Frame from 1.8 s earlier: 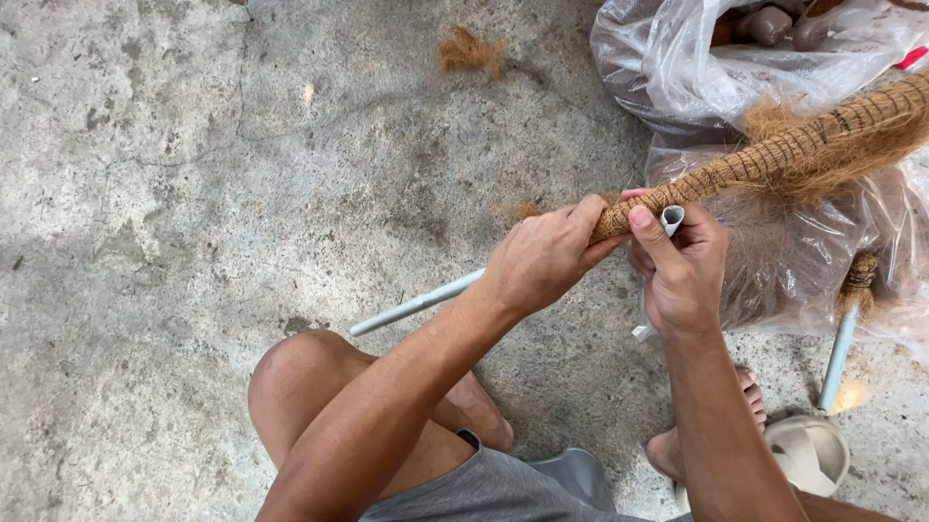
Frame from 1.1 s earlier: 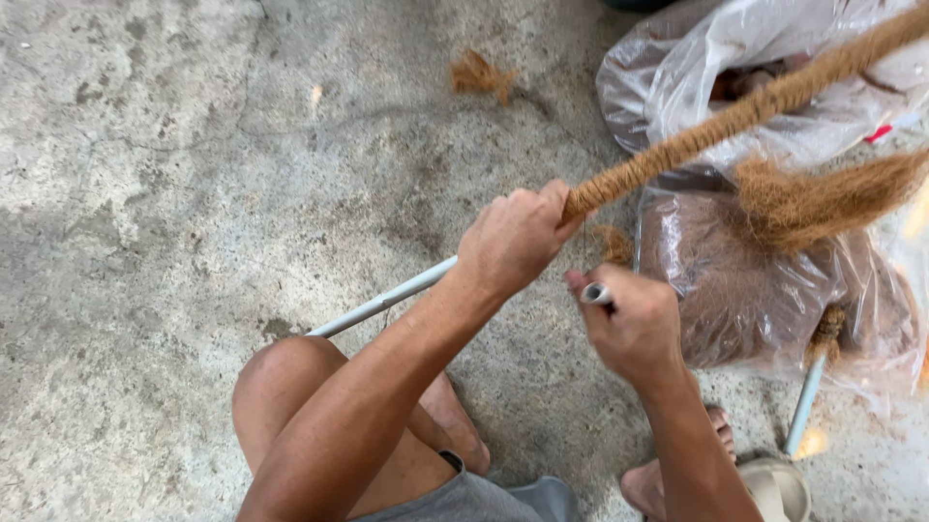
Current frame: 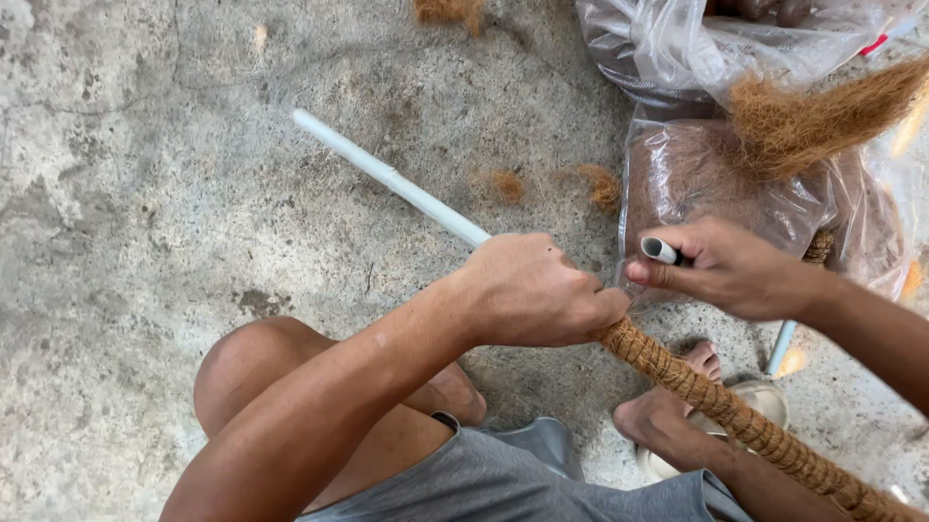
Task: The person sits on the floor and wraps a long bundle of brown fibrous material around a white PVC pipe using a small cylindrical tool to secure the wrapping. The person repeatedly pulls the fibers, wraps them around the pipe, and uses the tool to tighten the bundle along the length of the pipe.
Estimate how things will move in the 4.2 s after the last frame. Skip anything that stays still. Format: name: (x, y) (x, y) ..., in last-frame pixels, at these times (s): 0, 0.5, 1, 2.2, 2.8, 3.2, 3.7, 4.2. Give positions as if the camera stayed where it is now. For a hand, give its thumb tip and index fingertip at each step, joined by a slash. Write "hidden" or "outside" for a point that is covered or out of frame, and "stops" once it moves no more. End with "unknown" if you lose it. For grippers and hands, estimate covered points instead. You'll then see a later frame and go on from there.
PVC pipe wrapped in brown fiber: (697, 390) (653, 143) (630, 151) (664, 306) (669, 430) (649, 244) (545, 83) (605, 3)
short tube tool with black thread: (665, 252) (706, 252) (674, 261) (519, 275) (652, 279) (640, 210) (629, 158) (632, 121)
left hand: (597, 321)/(574, 309) (597, 229)/(588, 244) (571, 247)/(557, 256) (604, 297)/(594, 295) (607, 353)/(600, 346) (575, 251)/(559, 255) (548, 189)/(538, 207) (569, 157)/(556, 167)
right hand: (637, 273)/(674, 291) (677, 253)/(692, 279) (644, 268)/(664, 294) (533, 291)/(559, 279) (630, 306)/(679, 309) (609, 234)/(629, 245) (590, 176)/(629, 195) (555, 158)/(588, 164)

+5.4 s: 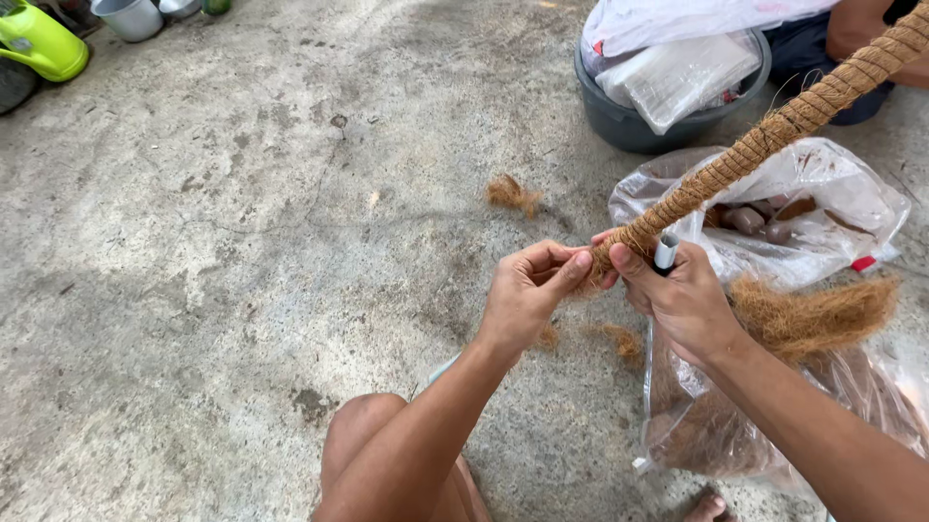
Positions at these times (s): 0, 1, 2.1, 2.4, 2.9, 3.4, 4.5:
PVC pipe wrapped in brown fiber: (718, 174) (760, 374) (621, 187) (568, 178) (520, 349) (520, 425) (577, 274)
short tube tool with black thread: (665, 254) (700, 254) (687, 278) (573, 343) (453, 325) (476, 319) (593, 341)
left hand: (583, 257)/(594, 258) (667, 401)/(653, 380) (568, 273)/(560, 272) (516, 251)/(503, 264) (439, 371)/(433, 369) (445, 406)/(432, 398) (551, 346)/(545, 357)
right hand: (621, 254)/(599, 249) (650, 301)/(720, 304) (645, 277)/(648, 315) (539, 339)/(587, 357) (460, 330)/(480, 327) (464, 345)/(500, 338) (572, 340)/(589, 354)

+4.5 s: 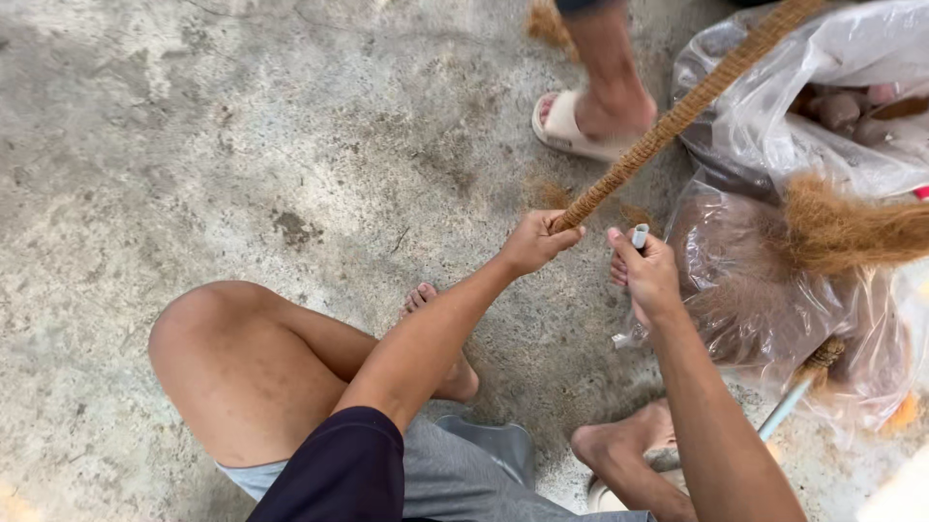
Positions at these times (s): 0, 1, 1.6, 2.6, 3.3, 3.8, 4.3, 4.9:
PVC pipe wrapped in brown fiber: (646, 146) (606, 117) (526, 244) (654, 415) (669, 165) (627, 121) (611, 129) (552, 264)
short tube tool with black thread: (639, 239) (586, 282) (637, 281) (684, 330) (654, 275) (649, 249) (584, 292) (634, 301)
left hand: (583, 232)/(571, 242) (562, 202)/(554, 223) (627, 290)/(608, 285) (590, 335)/(574, 327) (590, 241)/(563, 256) (573, 230)/(555, 247) (576, 215)/(556, 236) (641, 313)/(625, 308)
right hand: (612, 233)/(628, 254) (576, 278)/(587, 283) (663, 289)/(684, 300) (652, 332)/(669, 365) (629, 266)/(641, 294) (624, 243)/(637, 272) (572, 291)/(577, 289) (666, 314)/(672, 313)

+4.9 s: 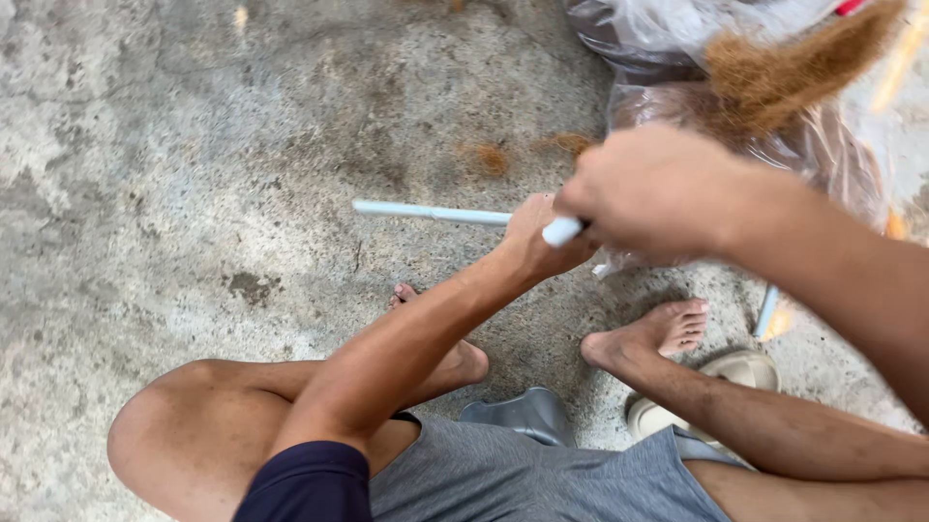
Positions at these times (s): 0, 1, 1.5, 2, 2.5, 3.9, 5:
PVC pipe wrapped in brown fiber: (493, 219) (691, 154) (595, 29) (547, 41) (550, 43) (691, 346) (481, 36)
short tube tool with black thread: (566, 229) (677, 202) (639, 150) (645, 138) (619, 192) (673, 215) (542, 157)
left hand: (594, 232)/(579, 233) (613, 211)/(593, 219) (576, 140)/(558, 176) (558, 123)/(544, 158) (558, 123)/(544, 161) (624, 259)/(620, 253) (495, 164)/(499, 172)
right hand: (599, 230)/(605, 226) (644, 201)/(654, 226) (600, 148)/(622, 172) (605, 135)/(627, 168) (586, 190)/(619, 221) (642, 230)/(676, 254) (510, 158)/(539, 181)

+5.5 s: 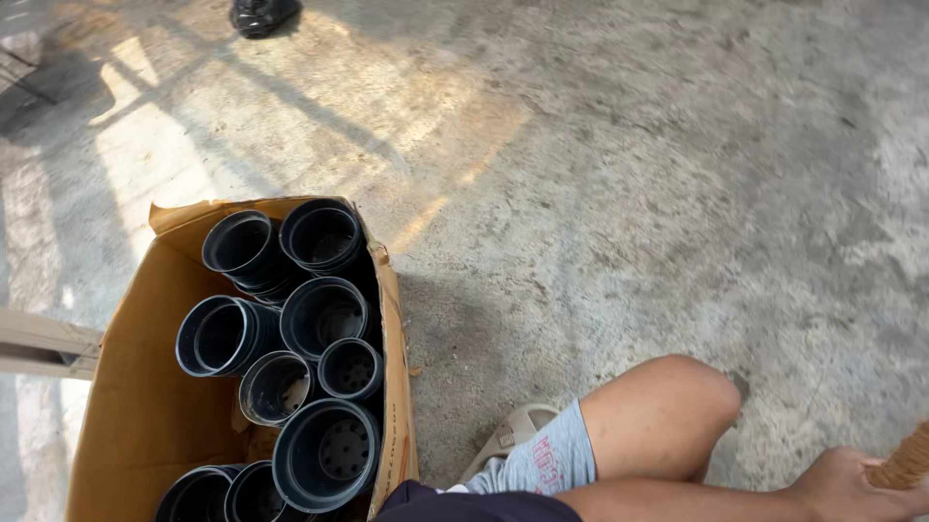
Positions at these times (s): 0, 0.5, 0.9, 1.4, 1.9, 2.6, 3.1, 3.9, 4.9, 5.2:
PVC pipe wrapped in brown fiber: (907, 458) outside outside outside outside outside outside outside outside outside
left hand: (902, 486)/(901, 503) (857, 466)/(844, 475) outside outside outside outside outside outside outside outside

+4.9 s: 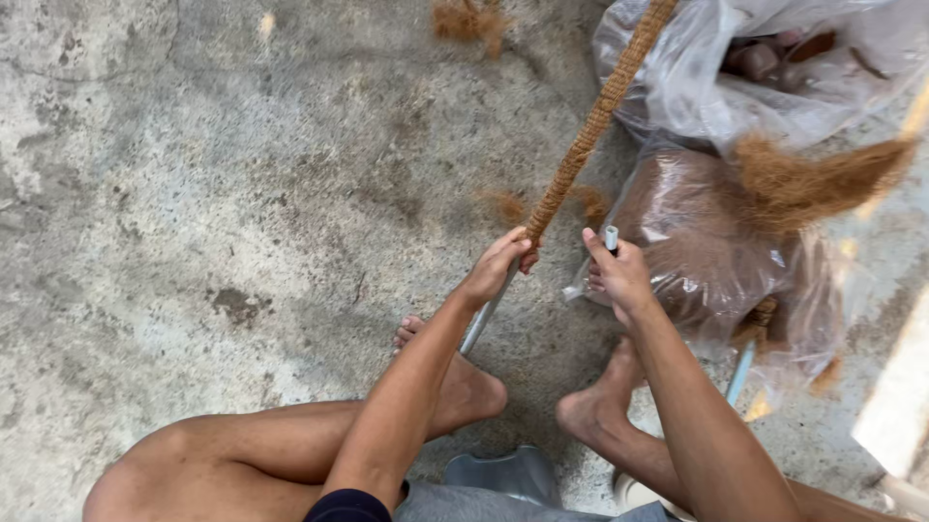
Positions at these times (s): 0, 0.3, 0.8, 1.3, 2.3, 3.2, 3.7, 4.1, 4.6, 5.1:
PVC pipe wrapped in brown fiber: (581, 148) (556, 150) (665, 138) (806, 383) (732, 216) (776, 196) (883, 266) (841, 275) (850, 250) (819, 122)
short tube tool with black thread: (611, 241) (602, 244) (589, 284) (743, 266) (665, 266) (674, 266) (852, 340) (833, 340) (809, 328) (753, 253)
small tuft of brown fiber: (505, 206) (505, 206) (505, 206) (505, 206) (505, 206) (505, 206) (505, 206) (523, 197) (566, 163) (707, 211)
left hand: (530, 239)/(542, 242) (518, 235)/(534, 241) (589, 201)/(587, 187) (691, 345)/(683, 319) (604, 217)/(585, 249) (649, 275)/(658, 233) (481, 215)/(476, 196) (512, 211)/(520, 181) (566, 168)/(556, 155) (682, 218)/(681, 196)
right hand: (589, 233)/(599, 255) (576, 240)/(585, 267) (579, 276)/(606, 286) (745, 284)/(793, 280) (638, 256)/(632, 288) (658, 247)/(633, 267) (811, 330)/(770, 328) (782, 326)/(755, 315) (769, 312)/(751, 287) (729, 242)/(716, 213)

